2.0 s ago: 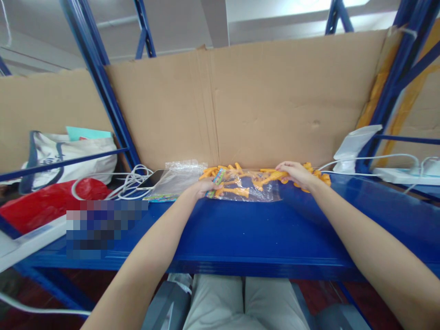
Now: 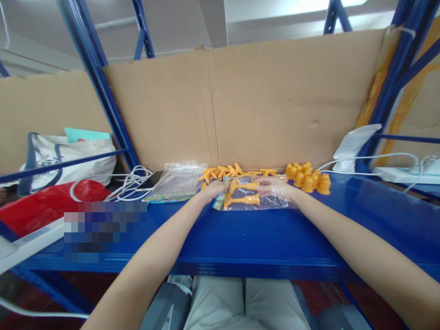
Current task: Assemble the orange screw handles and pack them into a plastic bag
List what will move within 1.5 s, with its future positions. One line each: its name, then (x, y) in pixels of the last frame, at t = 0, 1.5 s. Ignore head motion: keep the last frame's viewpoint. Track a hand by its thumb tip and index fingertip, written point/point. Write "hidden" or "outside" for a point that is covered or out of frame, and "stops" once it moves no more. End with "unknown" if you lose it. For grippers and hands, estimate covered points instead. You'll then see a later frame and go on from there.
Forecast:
left hand: (230, 187)/(227, 190) (240, 191)/(238, 184)
right hand: (255, 188)/(253, 183) (282, 181)/(275, 179)

